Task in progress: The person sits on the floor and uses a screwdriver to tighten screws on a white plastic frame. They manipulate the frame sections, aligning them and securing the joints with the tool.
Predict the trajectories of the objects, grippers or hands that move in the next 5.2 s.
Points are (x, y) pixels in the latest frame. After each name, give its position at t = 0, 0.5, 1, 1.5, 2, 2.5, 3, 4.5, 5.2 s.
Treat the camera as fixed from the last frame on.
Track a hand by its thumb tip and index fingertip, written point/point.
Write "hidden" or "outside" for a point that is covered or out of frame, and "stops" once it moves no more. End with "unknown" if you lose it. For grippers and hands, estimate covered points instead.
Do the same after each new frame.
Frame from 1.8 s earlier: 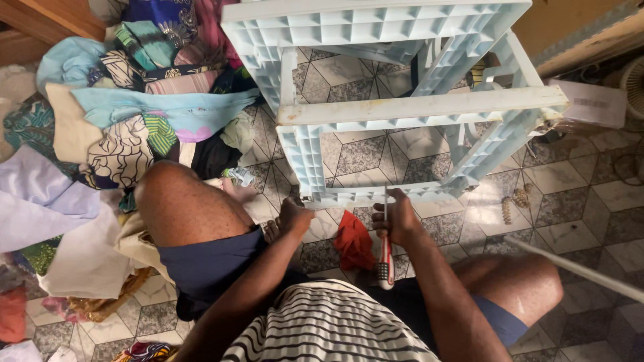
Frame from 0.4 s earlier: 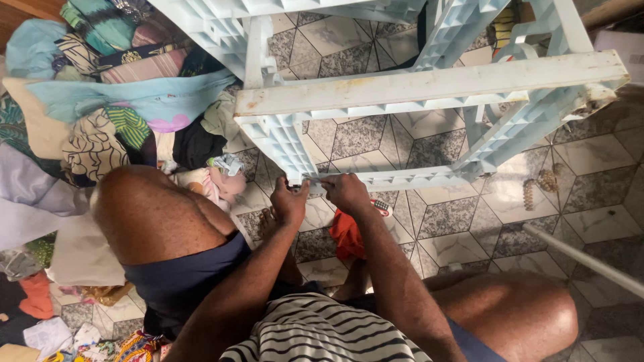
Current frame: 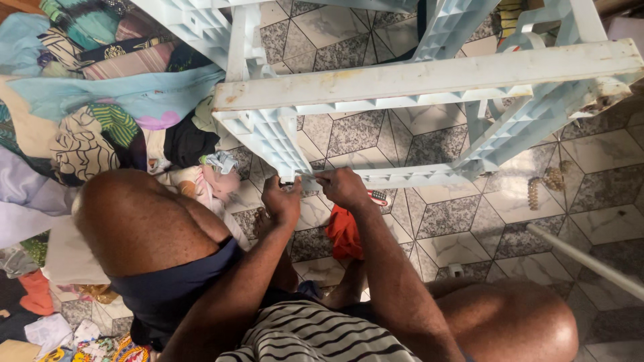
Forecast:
red-handled screwdriver: (350, 188) (353, 178) (349, 177) (348, 177) (344, 173) (344, 172) (347, 177) (420, 174) (589, 283)
small white caster wheel: (288, 183) (286, 176) (285, 174) (283, 174) (282, 175) (285, 183) (289, 179) (373, 162) (560, 229)
left hand: (299, 178)/(285, 177) (297, 172)/(288, 169) (296, 172)/(286, 167) (294, 169)/(277, 173) (292, 171)/(276, 173) (292, 176)/(277, 179) (302, 178)/(282, 178) (374, 183)/(356, 145) (384, 173)/(380, 166)
right hand: (317, 182)/(315, 176) (328, 178)/(313, 170) (328, 175)/(312, 168) (322, 175)/(315, 158) (316, 171)/(312, 169) (308, 166)/(311, 168) (311, 172)/(315, 166) (379, 156)/(385, 163) (571, 231)/(568, 237)

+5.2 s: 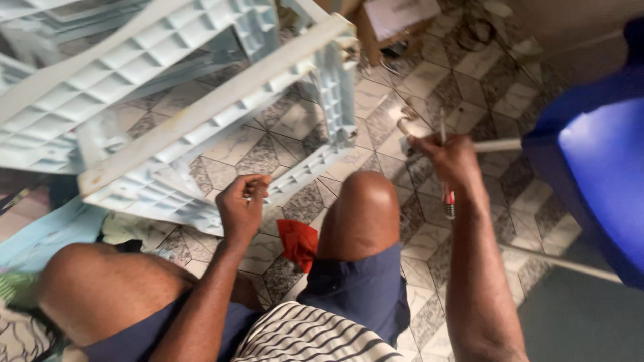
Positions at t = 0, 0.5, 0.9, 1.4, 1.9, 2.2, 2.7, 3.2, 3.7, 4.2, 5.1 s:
red-handled screwdriver: (446, 169) hidden hidden hidden (412, 143) (333, 156) (310, 179) (293, 181) (289, 192) (307, 174) (328, 153)
white plastic rack frame: (221, 106) (221, 106) (221, 106) (221, 106) (221, 106) (221, 106) (221, 106) (221, 106) (242, 101) (232, 102) (241, 114)
small white caster wheel: (409, 145) (403, 219) hidden hidden hidden hidden hidden hidden hidden hidden hidden
left hand: (267, 181)/(263, 178) (275, 184)/(273, 188) (278, 185)/(275, 190) (282, 187)/(279, 184) (285, 180)/(282, 180) (295, 179)/(286, 150) (311, 181)/(310, 186) (290, 189)/(296, 190) (294, 191)/(295, 184) (306, 175)/(308, 175) (330, 151)/(330, 156)
right hand: (413, 143)/(418, 147) (407, 207)/(421, 217) (402, 216)/(411, 226) (418, 194)/(424, 206) (408, 107)/(386, 122) (332, 113)/(306, 132) (315, 139)/(302, 157) (355, 115)/(372, 98) (346, 105)/(347, 96) (355, 127)/(347, 118) (354, 142)/(360, 124)

